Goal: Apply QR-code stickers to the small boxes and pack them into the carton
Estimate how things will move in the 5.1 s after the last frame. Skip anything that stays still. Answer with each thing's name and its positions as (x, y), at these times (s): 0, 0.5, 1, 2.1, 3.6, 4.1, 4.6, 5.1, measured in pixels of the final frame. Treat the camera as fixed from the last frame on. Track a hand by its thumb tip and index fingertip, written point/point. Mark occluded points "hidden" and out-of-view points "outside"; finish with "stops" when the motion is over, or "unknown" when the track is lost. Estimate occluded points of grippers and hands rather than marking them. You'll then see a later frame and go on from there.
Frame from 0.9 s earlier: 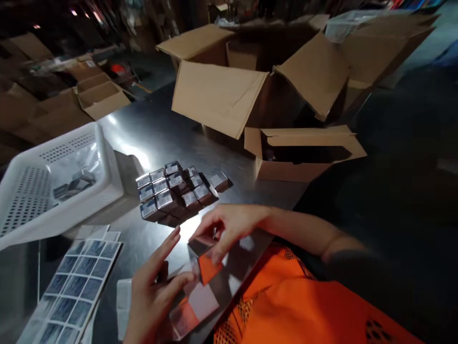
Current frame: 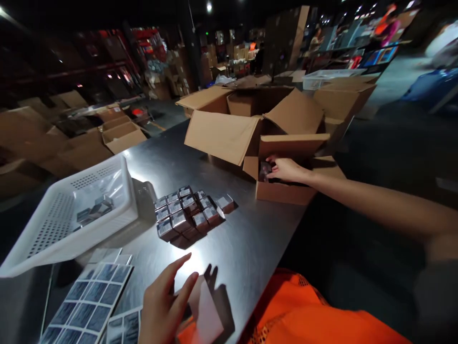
small dark product box: (180, 222) (180, 222) (180, 222) (179, 220) (193, 254) (192, 254) (172, 253) (159, 254)
glossy QR-code sticker sheet: (200, 313) (200, 313) (180, 295) (190, 301) (203, 298) (203, 298) (203, 298) (174, 314)
square QR-code sticker: hidden hidden hidden (167, 196) (187, 254) (187, 253) hidden hidden
left hand: (198, 271)/(190, 257) (181, 265)/(179, 255) (150, 265)/(159, 254) (164, 258)/(168, 262) (192, 265)/(179, 248) (192, 264)/(179, 248) (180, 258)/(158, 251) (166, 257)/(145, 255)
right hand: (266, 176)/(263, 166) (261, 173)/(263, 171) (175, 289)/(168, 273) (183, 223)/(167, 208) (186, 250)/(192, 221) (185, 249)/(191, 221) (194, 279)/(186, 253) (192, 275)/(179, 276)

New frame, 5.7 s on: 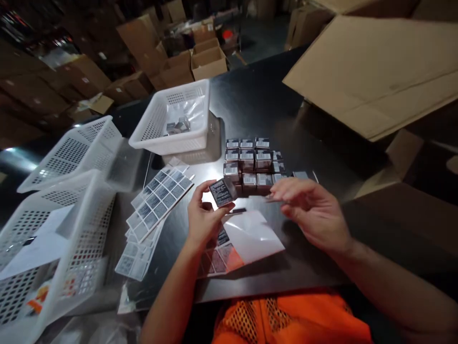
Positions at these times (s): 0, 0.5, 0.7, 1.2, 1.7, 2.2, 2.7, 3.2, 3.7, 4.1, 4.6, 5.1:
small dark product box: (223, 192) (252, 214) (251, 213) (252, 213) (252, 213) (251, 213) (266, 218) outside hidden hidden hidden hidden
glossy QR-code sticker sheet: (240, 244) (253, 272) (253, 272) (253, 272) (253, 272) (253, 272) (253, 272) (253, 262) (236, 251) (231, 244) (231, 240) (225, 265)
square QR-code sticker: (274, 199) (257, 213) (256, 213) (256, 213) (256, 214) (256, 213) hidden hidden hidden hidden hidden hidden
left hand: (230, 203)/(215, 184) (245, 228)/(242, 201) (245, 227)/(242, 201) (246, 228)/(244, 201) (246, 228)/(244, 201) (247, 229)/(244, 202) (256, 233)/(242, 199) (247, 223)/(245, 218) (221, 220)/(222, 224) (240, 219)/(235, 203) (239, 218)/(243, 220) (236, 232)/(243, 216)
right hand: (278, 207)/(282, 204) (261, 207)/(270, 180) (260, 207)/(270, 181) (260, 208)/(270, 183) (260, 209)/(267, 183) (257, 208)/(271, 184) (273, 226)/(259, 190) outside (432, 184)/(425, 163) (236, 220)/(233, 198) (245, 215)/(242, 218) (244, 248)/(242, 250)

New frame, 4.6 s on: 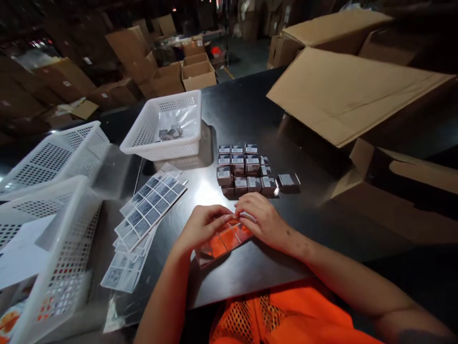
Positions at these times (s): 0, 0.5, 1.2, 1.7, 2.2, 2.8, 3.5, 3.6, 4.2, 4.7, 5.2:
small dark product box: (224, 175) (224, 175) (227, 186) (232, 206) (242, 212) (243, 212) (230, 203) (219, 196) (216, 192) (241, 211) (242, 212)
glossy QR-code sticker sheet: (225, 239) (221, 262) (213, 251) (229, 245) (229, 245) (229, 245) (229, 245) (229, 245) (218, 241) (228, 258) (228, 258)
square QR-code sticker: hidden hidden (234, 151) (260, 190) (244, 208) (244, 210) hidden hidden hidden hidden hidden
left hand: (233, 216)/(236, 219) (230, 230)/(236, 215) (214, 204)/(221, 205) (236, 215)/(227, 193) (241, 219)/(237, 198) (238, 218)/(237, 199) (235, 209)/(222, 192) (229, 203)/(214, 188) (223, 200)/(208, 186) (237, 223)/(231, 199) (238, 223)/(233, 200)
right hand: (239, 214)/(236, 217) (239, 242)/(237, 244) (239, 185)/(226, 172) (260, 206)/(267, 197) (248, 205)/(254, 182) (248, 206)/(255, 183) (243, 211)/(258, 191) (233, 233)/(243, 210) (237, 244)/(232, 247) (253, 200)/(253, 176) (252, 205)/(256, 181)

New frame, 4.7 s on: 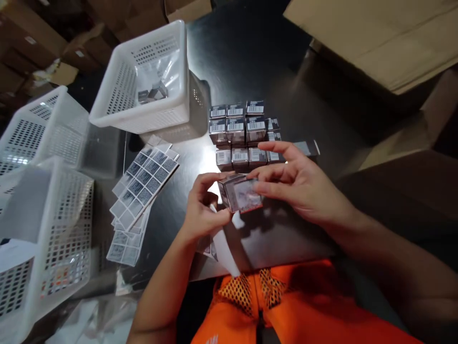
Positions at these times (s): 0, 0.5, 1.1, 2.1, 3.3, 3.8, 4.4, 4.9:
glossy QR-code sticker sheet: (220, 248) (220, 248) (220, 248) (224, 243) (235, 244) (228, 244) (223, 230) (215, 213)
left hand: (233, 208)/(225, 180) (235, 207)/(227, 181) (233, 206)/(228, 180) (208, 213)/(216, 208) (235, 201)/(226, 185) (231, 193)/(229, 186) (223, 184)/(222, 176) (215, 186)/(210, 177)

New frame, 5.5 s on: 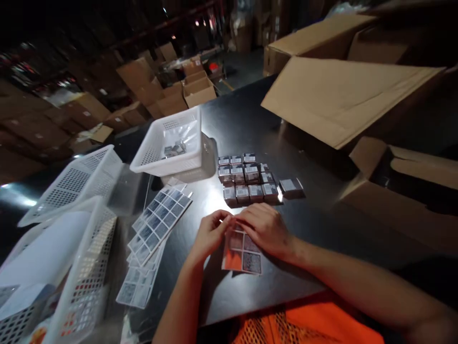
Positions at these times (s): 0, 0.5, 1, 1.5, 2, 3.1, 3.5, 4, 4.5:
small dark product box: (251, 172) (251, 172) (251, 172) (250, 190) (239, 215) (245, 221) (249, 223) (212, 202) (223, 205)
glossy QR-code sticker sheet: (242, 248) (220, 256) (217, 258) (231, 260) (231, 260) (231, 260) (231, 260) (231, 260) (229, 249)
square QR-code sticker: hidden hidden hidden (249, 188) (249, 212) (245, 219) (251, 222) hidden hidden
left hand: (237, 216)/(234, 222) (218, 210)/(220, 216) (210, 212)/(213, 221) (235, 216)/(227, 198) (243, 227)/(231, 204) (245, 229)/(238, 209) (251, 235)/(243, 210) (218, 208)/(204, 199) (228, 211)/(215, 199)
right hand: (238, 220)/(237, 221) (245, 230)/(232, 233) (264, 168)/(266, 143) (257, 199)/(246, 201) (255, 209)/(255, 203) (246, 213)/(252, 188) (244, 216)/(252, 190) (232, 245)/(231, 215) (233, 242)/(226, 236)

